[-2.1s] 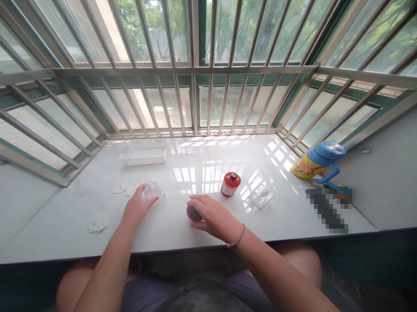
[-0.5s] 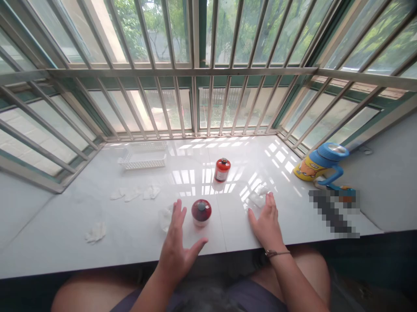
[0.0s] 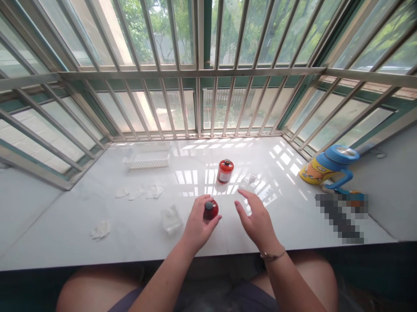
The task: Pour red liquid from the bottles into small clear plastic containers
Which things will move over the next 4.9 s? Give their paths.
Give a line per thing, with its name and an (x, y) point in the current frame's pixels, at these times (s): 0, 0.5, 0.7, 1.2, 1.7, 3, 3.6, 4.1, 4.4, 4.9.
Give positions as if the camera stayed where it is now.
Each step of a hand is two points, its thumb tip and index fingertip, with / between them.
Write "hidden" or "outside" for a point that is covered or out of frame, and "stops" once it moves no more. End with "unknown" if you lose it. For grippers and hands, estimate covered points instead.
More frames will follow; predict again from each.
dark red bottle with white label: (210, 211) (217, 218) (217, 218) (216, 220) stops
black bottle cap: (209, 206) (215, 214) (215, 215) (215, 215) (214, 215) (215, 214) (215, 215) (231, 214) (239, 213) (251, 212)
left hand: (218, 216)/(214, 201) (223, 226)/(222, 218) (224, 226)/(222, 216) (225, 227)/(218, 214) (221, 227)/(207, 201) (222, 228)/(210, 201) (221, 227)/(209, 201) (225, 229)/(213, 202) (225, 229)/(218, 209) (215, 238)/(199, 207)
right hand: (238, 203)/(238, 190) (214, 220)/(211, 209) (215, 219)/(211, 209) (216, 221)/(211, 205) (215, 219)/(211, 210) (216, 219)/(215, 209) (212, 219)/(209, 210) (229, 208)/(224, 206) (241, 205)/(243, 217) (245, 207)/(248, 210)

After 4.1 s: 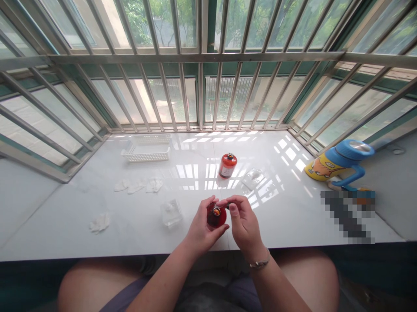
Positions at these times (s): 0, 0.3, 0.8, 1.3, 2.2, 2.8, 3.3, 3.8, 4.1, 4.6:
black bottle cap: (234, 210) (242, 210) (253, 209) stops
left hand: (227, 226)/(215, 198) (227, 226)/(220, 205) (217, 235)/(200, 203) (173, 210)/(168, 197) (174, 208)/(172, 202) (175, 207)/(172, 201) (178, 205)/(170, 203) (181, 206)/(169, 198) (180, 205)/(168, 200) (181, 206)/(173, 199)
right hand: (232, 205)/(227, 203) (244, 202)/(245, 213) (248, 203)/(250, 206) (257, 209)/(252, 205) (199, 226)/(210, 204) stops

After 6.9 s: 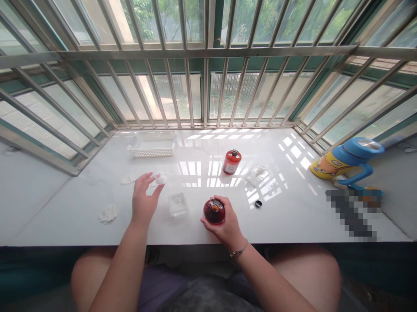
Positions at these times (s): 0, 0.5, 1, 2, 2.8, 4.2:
small clear square plastic container: (178, 205) (178, 205) (178, 205) (176, 205) (188, 226) (241, 223)
small white tissue wad: (159, 180) (170, 181) stops
left hand: (163, 184)/(158, 179) (167, 181)/(168, 177) (171, 193)/(169, 184) (181, 210)/(171, 193) (193, 238)/(175, 211) (232, 250)/(213, 203)

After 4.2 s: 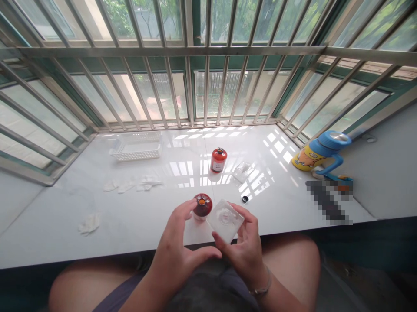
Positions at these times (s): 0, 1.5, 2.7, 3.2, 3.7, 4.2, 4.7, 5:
dark red bottle with white label: (202, 207) (191, 226) (197, 229) stops
left hand: (216, 249)/(196, 204) (192, 239)/(195, 211) (204, 245)/(198, 214) stops
right hand: (215, 234)/(233, 208) (222, 237)/(220, 210) (230, 235)/(217, 207) (231, 235)/(215, 206) (231, 234)/(216, 207) stops

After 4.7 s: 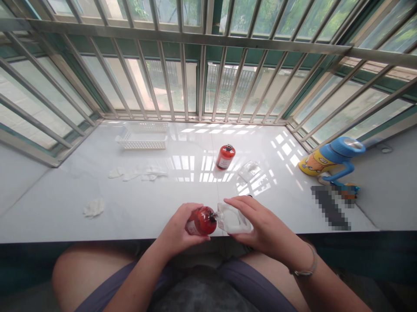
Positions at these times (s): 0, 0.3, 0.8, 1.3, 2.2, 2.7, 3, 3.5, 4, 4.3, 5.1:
right hand: (239, 229)/(224, 202) (239, 229)/(224, 201) (240, 229)/(224, 201) (242, 228)/(224, 201) (244, 226)/(224, 201) (245, 226)/(223, 201) (245, 224)/(222, 201) (245, 222)/(222, 201) stops

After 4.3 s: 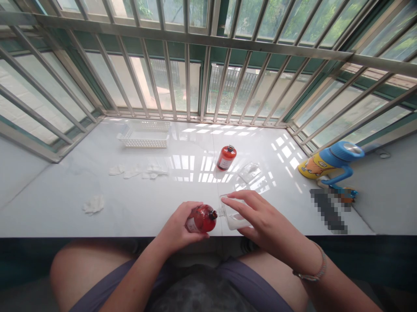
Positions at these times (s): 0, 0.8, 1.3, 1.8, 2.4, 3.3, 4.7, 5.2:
right hand: (245, 219)/(223, 201) (245, 220)/(221, 202) (247, 220)/(221, 202) (246, 219)/(220, 202) (244, 215)/(219, 204) (241, 215)/(218, 205) stops

